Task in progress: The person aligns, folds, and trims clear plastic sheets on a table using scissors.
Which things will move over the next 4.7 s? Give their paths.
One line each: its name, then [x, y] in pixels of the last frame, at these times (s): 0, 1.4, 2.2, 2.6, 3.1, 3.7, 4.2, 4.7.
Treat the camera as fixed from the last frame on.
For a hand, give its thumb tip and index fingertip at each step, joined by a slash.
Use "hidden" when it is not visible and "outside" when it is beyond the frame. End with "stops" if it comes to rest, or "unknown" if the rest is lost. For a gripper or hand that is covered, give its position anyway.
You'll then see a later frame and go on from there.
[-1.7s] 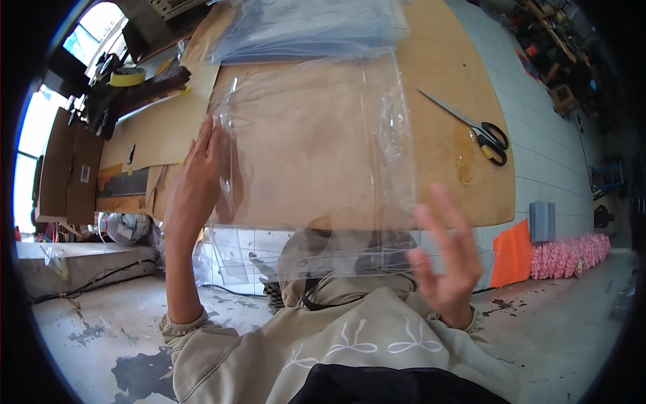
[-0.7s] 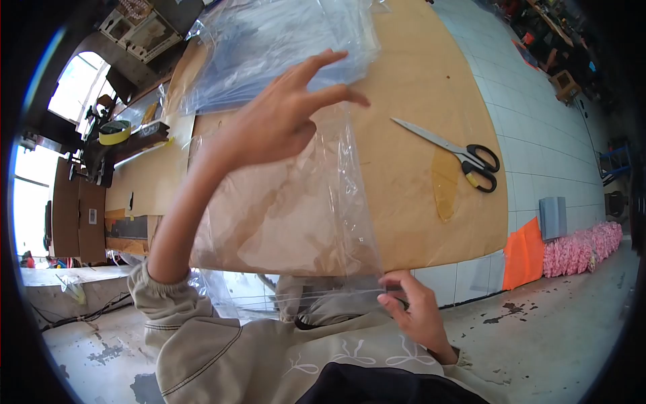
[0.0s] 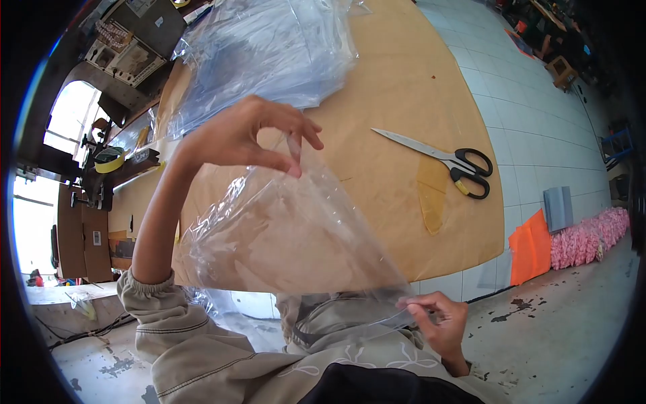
clear plastic bag: [293, 242] [340, 211] [342, 237] [343, 236] [345, 245] [334, 234] [322, 232] [374, 284]
left hand: [292, 181]/[286, 155] [471, 270]/[470, 254] [471, 227]/[463, 205] [387, 130]/[379, 126] [375, 136]/[361, 125] [370, 143]/[354, 123] [352, 131]/[328, 142] [298, 249]/[293, 231]
right hand: [411, 304]/[411, 299] [367, 234]/[375, 193] [328, 151]/[343, 117] [329, 167]/[346, 126] [330, 216]/[342, 164] [443, 239]/[461, 217] [452, 256]/[448, 264] [498, 267]/[499, 262]

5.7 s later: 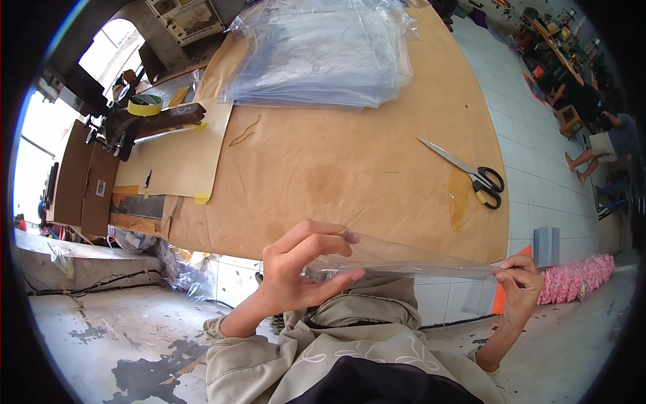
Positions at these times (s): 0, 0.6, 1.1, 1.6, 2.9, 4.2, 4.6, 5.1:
clear plastic bag: [409, 271] [409, 278] [407, 277] [400, 262] [257, 383] [301, 204] [303, 207] [316, 213]
black-handled scissors: [472, 173] [472, 173] [472, 173] [472, 173] [472, 173] [443, 253] [435, 250] [434, 290]
left hand: [358, 267]/[345, 251] [347, 264]/[344, 253] [335, 259]/[347, 255] [344, 270]/[325, 261] outside [376, 285]/[383, 285] [378, 303]/[385, 307] [370, 284]/[399, 285]
right hand: [493, 276]/[497, 269] [490, 282]/[494, 273] [490, 269]/[491, 267] [486, 257]/[486, 257] [262, 24]/[230, 7] [392, 289]/[419, 253] [398, 287]/[411, 259] [410, 319]/[417, 294]

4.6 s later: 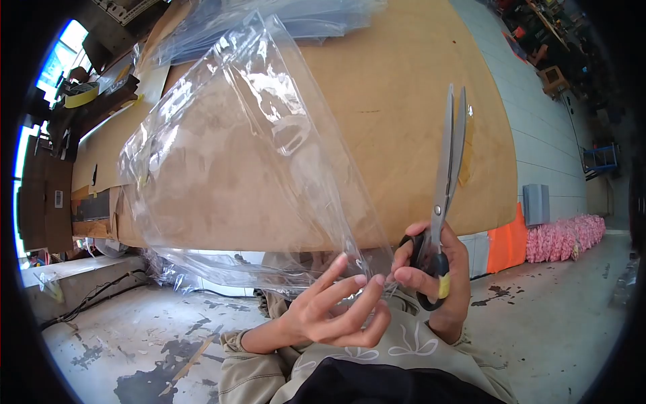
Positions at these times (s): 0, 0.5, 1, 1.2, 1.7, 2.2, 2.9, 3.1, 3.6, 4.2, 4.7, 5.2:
clear plastic bag: [247, 172] [264, 178] [262, 178] [261, 179] [262, 179] [260, 181] [259, 183] [259, 182] [264, 185] [265, 184] [263, 182] [258, 175]
black-handled scissors: [438, 214] [438, 265] [414, 276] [412, 275] [411, 274] [413, 273] [413, 274] [415, 274] [418, 273] [417, 272] [435, 268] [456, 229]
left hand: [369, 294]/[378, 301] [354, 271]/[396, 269] [363, 258]/[399, 259] [364, 256]/[398, 258] [361, 258]/[391, 257] [367, 254]/[398, 256] [363, 253]/[396, 257] [363, 254]/[395, 257] [372, 278]/[400, 277] [376, 278]/[400, 273] [370, 275]/[402, 274] [375, 272]/[402, 272]
right hand: [395, 273]/[408, 230] [413, 310]/[418, 274] [401, 323]/[408, 298] [400, 323]/[408, 296] [400, 321]/[407, 295] [400, 320]/[408, 295] [401, 318]/[411, 295] [405, 317]/[413, 297] [402, 312]/[410, 292] [400, 311]/[409, 293] [418, 304]/[430, 278] [457, 299]/[448, 234]

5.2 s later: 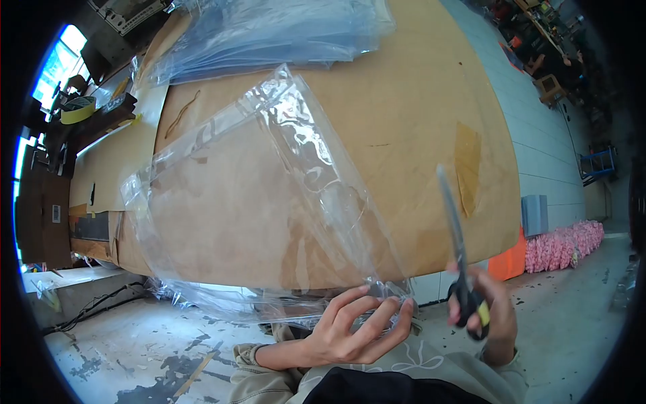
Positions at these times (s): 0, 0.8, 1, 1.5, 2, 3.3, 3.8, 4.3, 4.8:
clear plastic bag: [264, 210] [271, 225] [282, 227] [290, 229] [291, 230] [304, 234] [306, 233] [302, 230] [302, 215]
black-handled scissors: [460, 258] [423, 299] [423, 297] [424, 293] [425, 291] [434, 287] [432, 285] [472, 256] [492, 255]
left hand: [383, 305]/[409, 306] [383, 318]/[415, 320] [390, 328]/[421, 330] [397, 334]/[430, 335] [398, 333]/[430, 333] [409, 346]/[437, 350] [414, 344]/[436, 349] [405, 340]/[433, 337] [417, 318]/[430, 307]
right hand: [462, 329]/[453, 265] [412, 342]/[418, 320] [413, 334]/[417, 314] [411, 329]/[417, 307] [411, 326]/[417, 303] [417, 313]/[425, 296] [418, 309]/[427, 296] [453, 282]/[463, 264] [471, 291]/[467, 259]

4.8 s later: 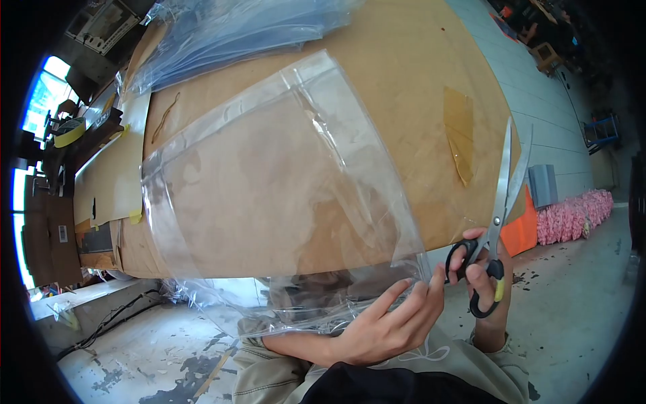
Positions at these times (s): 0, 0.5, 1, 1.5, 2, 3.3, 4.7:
clear plastic bag: [288, 200] [351, 190] [394, 182] [397, 187] [401, 191] hidden [291, 166]
black-handled scissors: [496, 226] [505, 213] [534, 204] [541, 203] [540, 212] [608, 126] [475, 237]
left hand: [419, 300]/[432, 287] [458, 314]/[473, 291] [281, 322]/[284, 298] [327, 307]/[319, 296] [323, 305]/[317, 297] unknown
right hand: [473, 268]/[469, 233] [475, 249]/[495, 218] [508, 225]/[524, 204] [518, 218]/[532, 201] [518, 223]/[531, 207] [585, 132]/[577, 103] [429, 274]/[452, 248]

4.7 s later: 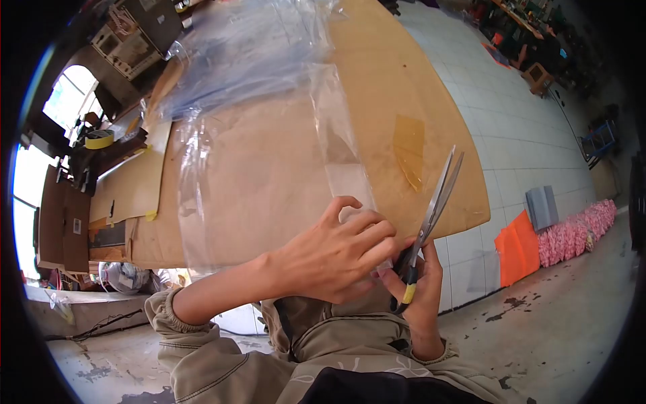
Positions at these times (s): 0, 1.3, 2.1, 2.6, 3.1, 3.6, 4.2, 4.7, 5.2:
clear plastic bag: [268, 177] [259, 180] [273, 168] [273, 170] [273, 169] [272, 168] [245, 167] [253, 174] [276, 193]
black-handled scissors: [423, 234] [409, 242] [376, 265] [373, 258] [372, 256] [372, 256] [401, 140] stops
thin clear plastic strip: hidden hidden hidden hidden hidden hidden hidden [334, 255] [421, 141]
left hand: [373, 274]/[388, 250] [327, 256]/[350, 246] [333, 246]/[360, 238] [351, 245]/[360, 239] [351, 245]/[360, 239] [339, 244]/[354, 234] [310, 251]/[309, 227] [313, 289]/[313, 274] [274, 330]/[274, 325]
right hand: [381, 267]/[402, 245] [369, 282]/[388, 256] [364, 320]/[366, 298] [369, 318]/[364, 294] [367, 316]/[367, 292] [366, 318]/[367, 292] [389, 202]/[388, 178] [345, 247]/[350, 245] [449, 91]/[452, 86]

